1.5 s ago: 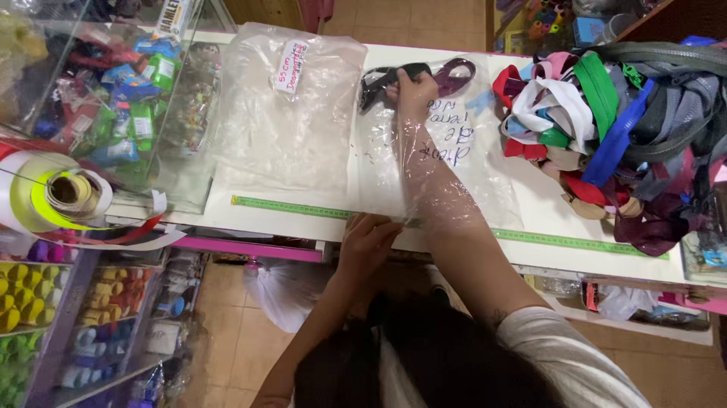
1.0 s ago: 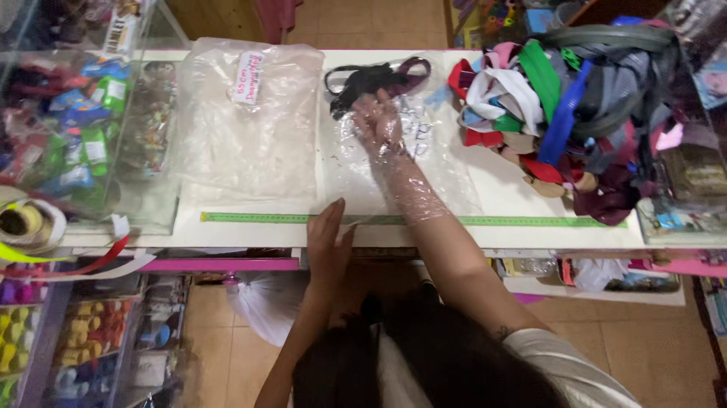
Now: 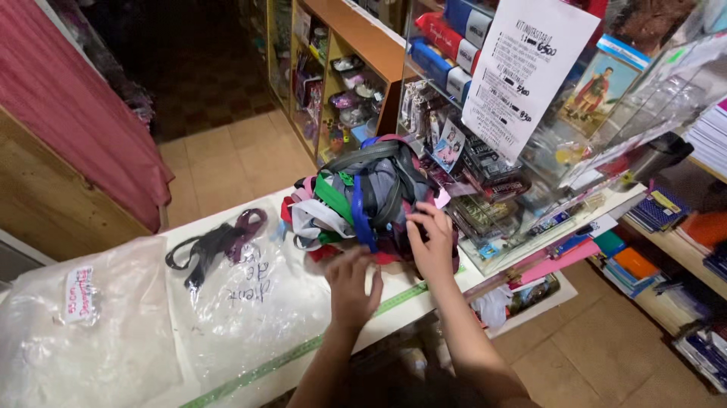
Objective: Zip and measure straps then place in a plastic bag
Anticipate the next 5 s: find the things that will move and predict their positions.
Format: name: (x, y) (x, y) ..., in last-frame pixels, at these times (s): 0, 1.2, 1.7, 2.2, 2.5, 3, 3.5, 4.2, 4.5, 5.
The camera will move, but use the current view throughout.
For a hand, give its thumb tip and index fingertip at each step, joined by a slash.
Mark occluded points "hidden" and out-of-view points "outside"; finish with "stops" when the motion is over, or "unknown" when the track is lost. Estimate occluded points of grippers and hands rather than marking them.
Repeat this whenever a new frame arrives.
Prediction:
black zipper strap: hidden (405, 226) (404, 238) (404, 250) (403, 259) (410, 274) (374, 269) (397, 240) (388, 232) (360, 226)
left hand: (375, 268)/(375, 259) (414, 223)/(411, 205) (409, 224)/(406, 212) (404, 252)/(407, 243) (398, 282)/(398, 273) (391, 309)/(399, 304) (342, 285)/(345, 275) (443, 226)/(414, 204) (413, 212)/(420, 213) (358, 231)/(362, 225)
right hand: (411, 222)/(407, 219) (423, 219)/(430, 226) (412, 225)/(410, 207) (421, 204)/(405, 206) (420, 200)/(406, 196) (427, 198)/(404, 190) (416, 195)/(407, 186) (426, 195)/(424, 191) (423, 184)/(424, 179) (420, 162)/(420, 155)

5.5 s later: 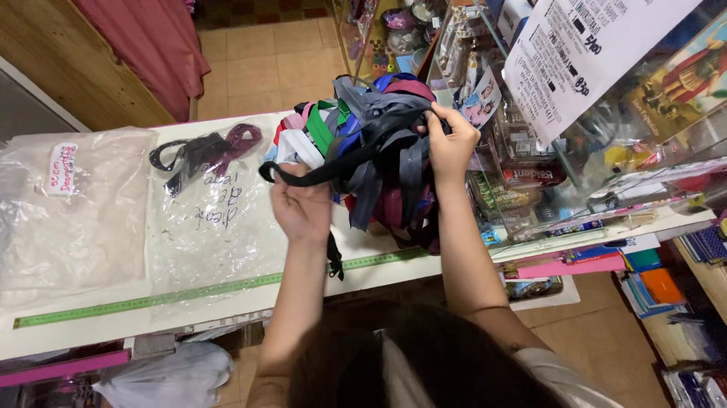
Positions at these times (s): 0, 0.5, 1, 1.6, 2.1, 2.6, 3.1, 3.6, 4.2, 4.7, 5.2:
black zipper strap: (298, 179) (229, 189) (270, 200) (283, 212) (290, 211) (310, 219) (287, 313) (225, 330) (206, 295) (179, 301) (165, 311)
bundle of multicolored zippers: (369, 147) (368, 150) (364, 151) (364, 152) (366, 154) (372, 166) stops
clear plastic bag with blue writing: (218, 213) (218, 213) (218, 213) (218, 213) (218, 213) (218, 213) (218, 213) (218, 213) (175, 211) (209, 224) (209, 224)
left hand: (283, 180)/(283, 168) (219, 200)/(210, 198) (253, 203)/(254, 192) (277, 212)/(280, 213) (291, 213)/(293, 204) (304, 217)/(309, 210) (281, 320)/(249, 249) (128, 343)/(127, 342) (118, 277)/(127, 276) (36, 300)/(34, 290) outside
right hand: (428, 111)/(431, 102) (436, 110)/(439, 101) (439, 112)/(432, 91) (426, 84)/(425, 76) (438, 88)/(427, 95) (399, 226)/(400, 205) (355, 318)/(343, 301) (270, 270)/(282, 241) (261, 251)/(275, 265) (279, 268)/(284, 268) (314, 272)/(320, 275)

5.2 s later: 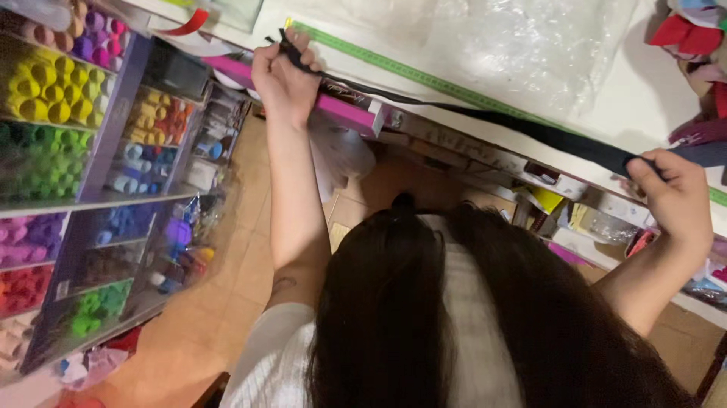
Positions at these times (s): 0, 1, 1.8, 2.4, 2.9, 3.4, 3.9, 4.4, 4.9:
black zipper strap: (466, 111) (478, 103) (477, 103) (451, 98) (458, 100) (457, 94) (469, 100) (475, 102) (477, 104)
left hand: (283, 46)/(287, 43) (300, 45)/(300, 41) (311, 48)/(317, 47) (281, 30)/(286, 20) (302, 23)/(271, 11) (501, 147)/(497, 139) (509, 141)/(512, 121) (509, 121)/(507, 117) (512, 112)/(507, 112)
right hand: (626, 165)/(630, 171) (398, 104)/(395, 109) (345, 70)/(350, 81) (557, 137)/(562, 144) (491, 138)/(499, 124) (539, 126)/(546, 124) (540, 135)/(551, 131) stops

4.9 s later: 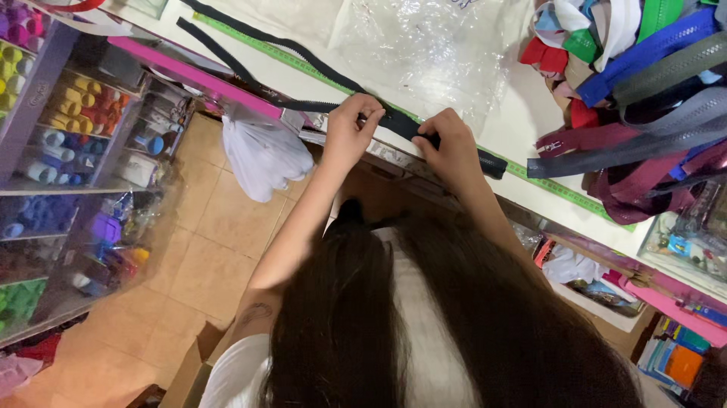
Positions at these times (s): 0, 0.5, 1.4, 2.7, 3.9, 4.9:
black zipper strap: (354, 100) (353, 89) (339, 100) (361, 108) (359, 99) (361, 98)
left hand: (384, 108)/(379, 108) (380, 102)/(381, 96) (270, 63)/(264, 62) (179, 19)/(178, 13) (183, 25)/(179, 18) (198, 26)/(196, 21)
right hand: (414, 138)/(421, 132) (385, 120)/(398, 101) (423, 140)/(432, 143) (502, 177)/(520, 160) (499, 172)/(498, 170) (490, 176)/(499, 167)

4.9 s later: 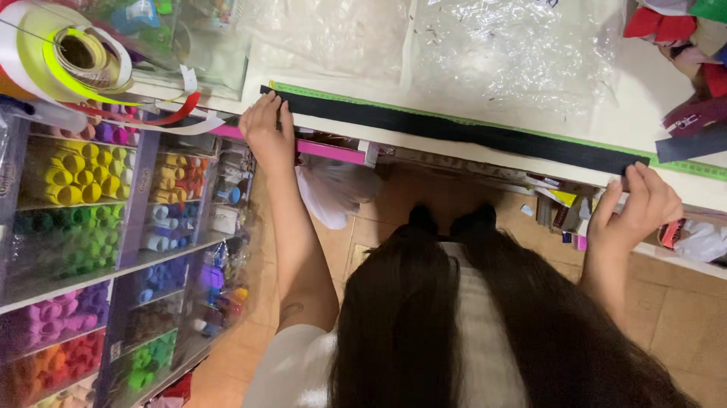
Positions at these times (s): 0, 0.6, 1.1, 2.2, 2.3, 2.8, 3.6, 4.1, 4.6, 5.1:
black zipper strap: (451, 130) (444, 142) (443, 144) (434, 169) (423, 159) (479, 161) (482, 160) (493, 150) (485, 159) (480, 43)
clear plastic bag with blue writing: (513, 54) (513, 54) (513, 54) (513, 54) (513, 54) (513, 54) (513, 54) (513, 54) (513, 54) (523, 18)
left hand: (279, 103)/(277, 99) (277, 118)/(279, 114) (279, 119)/(282, 115) (391, 157)/(406, 131) (415, 171)/(415, 108) (422, 192)/(432, 156) (505, 168)/(489, 166) (517, 165)/(503, 155) (472, 110)/(462, 89) (431, 97)/(436, 98)
right hand: (618, 179)/(627, 167) (634, 206)/(640, 186) (644, 203)/(640, 189) (465, 169)/(469, 171) (450, 176)/(458, 173) (555, 159)/(554, 164) (467, 179)/(473, 157) (471, 186)/(480, 175) (496, 157)/(501, 159) (490, 34)/(501, 36)

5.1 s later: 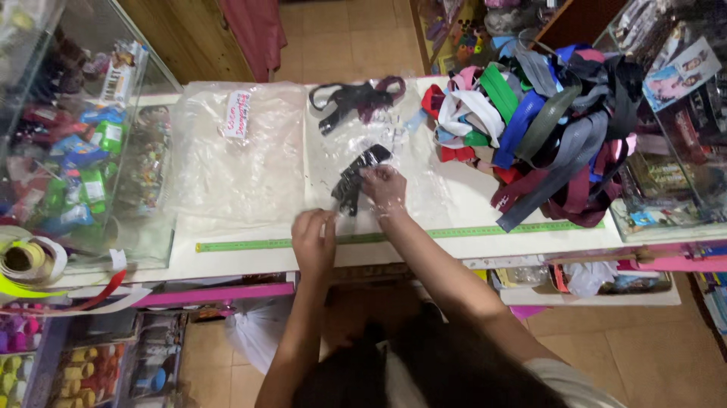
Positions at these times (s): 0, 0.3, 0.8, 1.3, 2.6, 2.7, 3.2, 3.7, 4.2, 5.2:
black zipper strap: (357, 177) (332, 133) (322, 107) (339, 114) (339, 114) (339, 114) (339, 114) (339, 114) (339, 114) hidden
black zipper strap: hidden hidden hidden hidden outside outside outside outside (509, 251) (369, 260)
bundle of multicolored zippers: (538, 127) (538, 127) (538, 127) (538, 127) (521, 127) (516, 125) (499, 127) (498, 128) (508, 146) (508, 146)
clear plastic bag with blue writing: (375, 159) (379, 160) (373, 157) (376, 173) stops
left hand: (331, 216)/(334, 216) (344, 226)/(345, 226) (334, 227)/(336, 222) (381, 242)/(347, 209) (627, 162)/(640, 127) (622, 156)/(631, 122) (616, 133)/(615, 107) (629, 142)/(634, 127) (468, 207)/(490, 188) (178, 293)/(182, 257)
right hand: (360, 170)/(368, 170) (338, 121)/(344, 121) (334, 103)/(336, 100) (376, 229)/(378, 232) (719, 132)/outside outside outside outside (537, 285)/(532, 267) (483, 229)/(483, 233)

